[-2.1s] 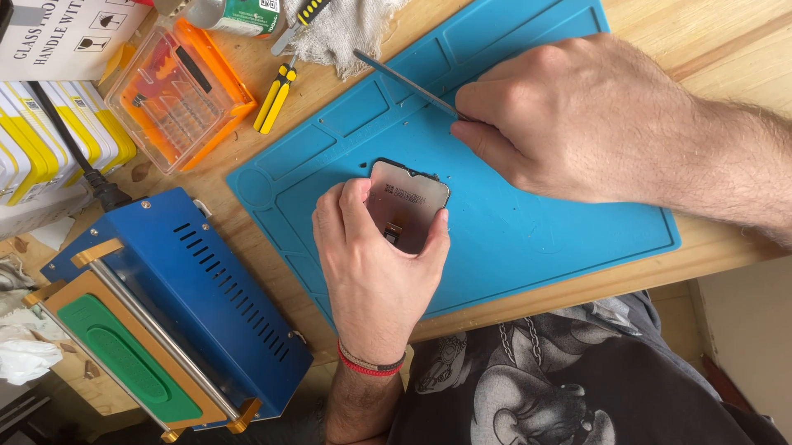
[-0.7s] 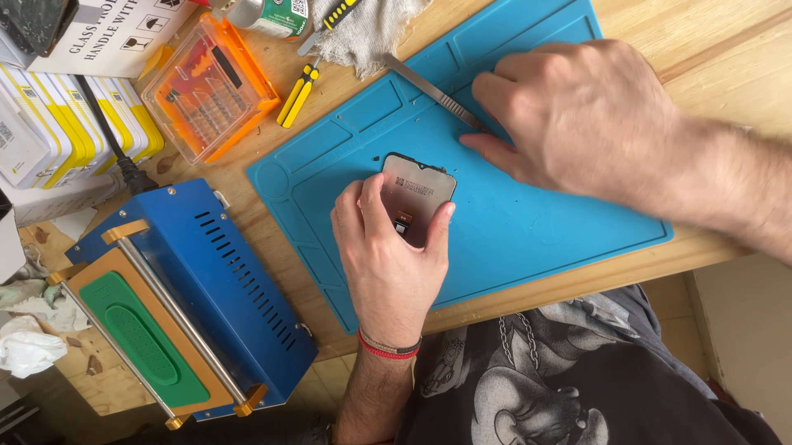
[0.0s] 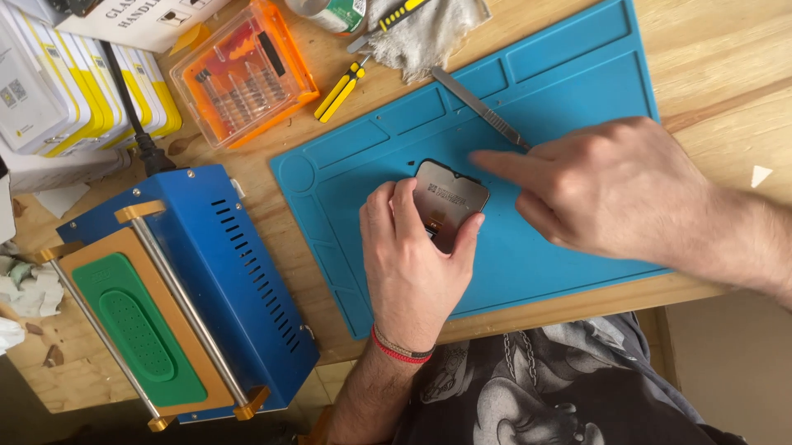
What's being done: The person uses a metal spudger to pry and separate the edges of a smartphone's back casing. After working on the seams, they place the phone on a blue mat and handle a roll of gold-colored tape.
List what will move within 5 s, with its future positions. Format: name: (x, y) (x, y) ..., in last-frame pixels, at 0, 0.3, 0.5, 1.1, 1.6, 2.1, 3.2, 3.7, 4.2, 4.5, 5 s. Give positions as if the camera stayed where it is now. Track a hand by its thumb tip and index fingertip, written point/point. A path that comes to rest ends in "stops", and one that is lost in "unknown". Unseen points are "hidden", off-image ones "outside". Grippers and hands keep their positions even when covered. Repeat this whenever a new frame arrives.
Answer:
black smartphone screen panel: (444, 210) (446, 210) (447, 211) (446, 227) (470, 243) (454, 234) (476, 336) (492, 244) (469, 251) (454, 255) (455, 249)
roll of gold tape: hidden hidden outside outside outside outside outside outside outside outside (512, 165)
left hand: (480, 210)/(415, 184) (482, 211)/(416, 183) (488, 226)/(408, 177) (485, 274)/(399, 234) (465, 276)/(443, 256) (394, 302)/(394, 283) (384, 376)/(391, 372) (405, 289)/(371, 251) (432, 297)/(392, 243) (426, 297)/(390, 242) (398, 321)/(355, 279)
right hand: (523, 197)/(501, 180) (544, 185)/(526, 187) (524, 173)/(554, 175) (504, 175)/(505, 134) (487, 259)/(461, 223) (490, 232)/(488, 215) (557, 294)/(457, 318) (515, 267)/(522, 274) (538, 232)/(555, 163) (611, 86)/(593, 95) (550, 222)/(553, 186)

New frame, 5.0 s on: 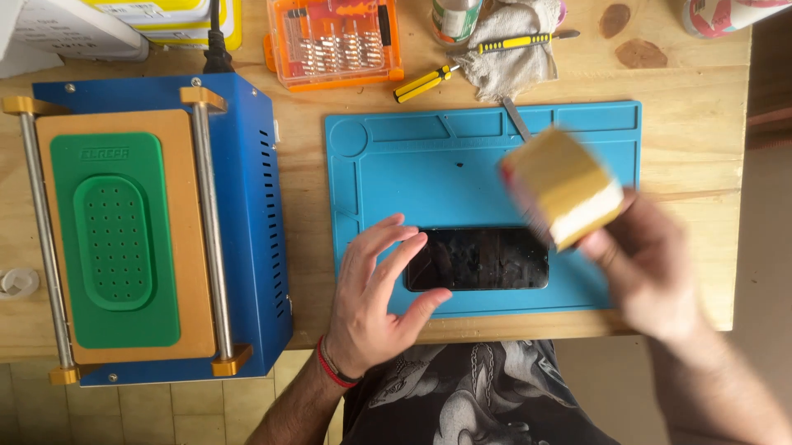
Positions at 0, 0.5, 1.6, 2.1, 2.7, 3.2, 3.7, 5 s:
roll of gold tape: (561, 187) (487, 270) (486, 274) (489, 283) (470, 273) (470, 270) (462, 265) (463, 282)
left hand: (448, 289)/(424, 239) (470, 311)/(471, 269) (474, 314)/(466, 268) (454, 306)/(463, 281) (480, 322)/(459, 246) (480, 323)/(458, 242) (471, 305)/(419, 236) (476, 264)/(495, 276)
right hand: (584, 236)/(583, 212) (507, 326)/(509, 309) (507, 323)/(509, 310) (523, 327)/(517, 314) (502, 314)/(498, 308) (503, 313)/(496, 304) (499, 295)/(483, 282) (496, 329)/(467, 287)

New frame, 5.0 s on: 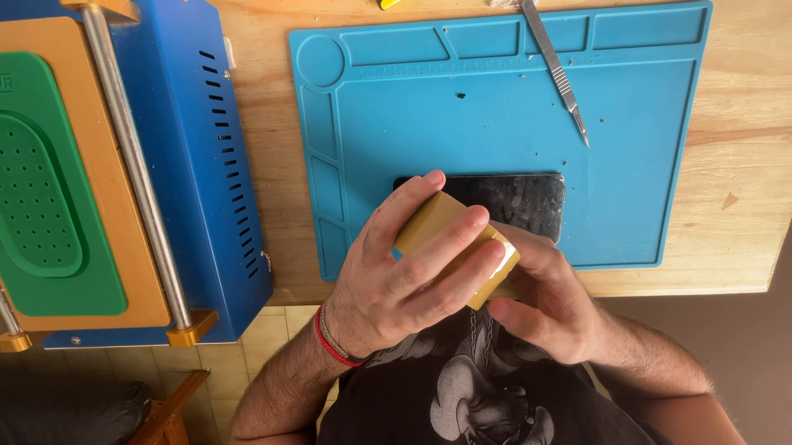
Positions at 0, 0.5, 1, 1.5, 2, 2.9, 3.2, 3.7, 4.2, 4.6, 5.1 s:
left hand: (475, 225)/(495, 244) (478, 234)/(496, 246) (482, 245)/(496, 253) (483, 244)/(500, 251) (484, 246)/(499, 253) (489, 247)/(509, 252) (485, 249)/(508, 254) (487, 247)/(508, 251) (489, 248)/(507, 250) (486, 252)/(504, 251) (485, 255)/(502, 253)
right hand: (494, 304)/(463, 252) (506, 293)/(469, 273) (516, 285)/(479, 248) (506, 297)/(477, 255) (508, 277)/(476, 289) (503, 300)/(475, 265) (497, 289)/(483, 286) (500, 308)/(482, 248) (493, 318)/(484, 241) (487, 322)/(477, 251) (485, 322)/(480, 245)

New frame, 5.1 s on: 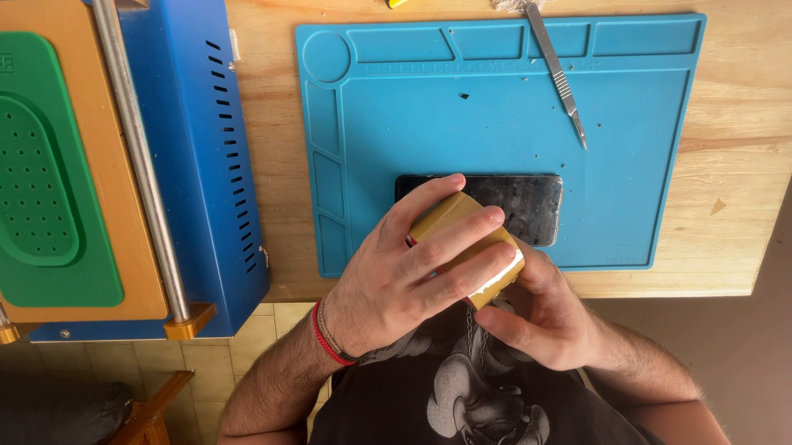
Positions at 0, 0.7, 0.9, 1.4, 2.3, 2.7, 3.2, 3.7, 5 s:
roll of gold tape: (465, 248) (465, 250) (466, 249) (467, 249) (468, 224) (493, 198) (489, 196) (480, 193) (495, 192)
left hand: (490, 251)/(509, 249) (489, 247)/(511, 251) (490, 247)/(512, 249) (489, 246)/(511, 248) (474, 280)/(449, 214) (461, 229)/(477, 239) (457, 227)/(480, 239) (443, 243)/(439, 253) (451, 203)/(457, 219)
right hand: (487, 318)/(484, 242) (499, 307)/(490, 248) (502, 303)/(488, 240) (506, 291)/(488, 235) (500, 281)/(497, 275) (496, 259)/(505, 259) (498, 251)/(498, 250) (498, 251)/(503, 248) (509, 243)/(509, 246)

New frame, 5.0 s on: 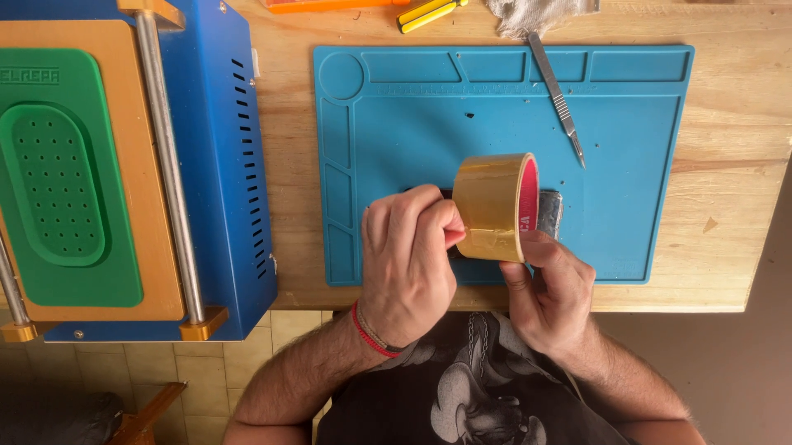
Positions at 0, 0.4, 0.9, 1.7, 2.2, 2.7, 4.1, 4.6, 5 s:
left hand: (455, 217)/(460, 232) (447, 222)/(455, 221) (442, 228)/(457, 227) (438, 223)/(447, 226) (443, 227)/(459, 224) (433, 240)/(457, 252) (459, 252)/(452, 231) (439, 225)/(456, 243) (456, 247)/(452, 224)

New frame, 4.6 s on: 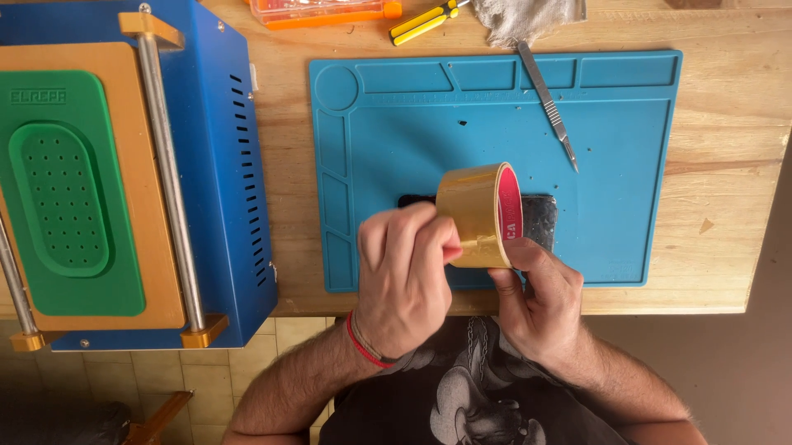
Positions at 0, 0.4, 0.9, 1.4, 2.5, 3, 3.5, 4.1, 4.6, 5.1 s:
roll of gold tape: (480, 215) (485, 211) (477, 220) (488, 208) (489, 214) (487, 216) (494, 208) (484, 216) (496, 207) (487, 217)
left hand: (432, 230)/(450, 248) (448, 252)/(443, 229) (417, 235)/(441, 238) (457, 240)/(452, 224) (435, 223)/(453, 232) (453, 222)/(440, 244) (428, 229)/(448, 238) (429, 230)/(444, 243) (457, 252)/(458, 249) (452, 231)/(457, 233)

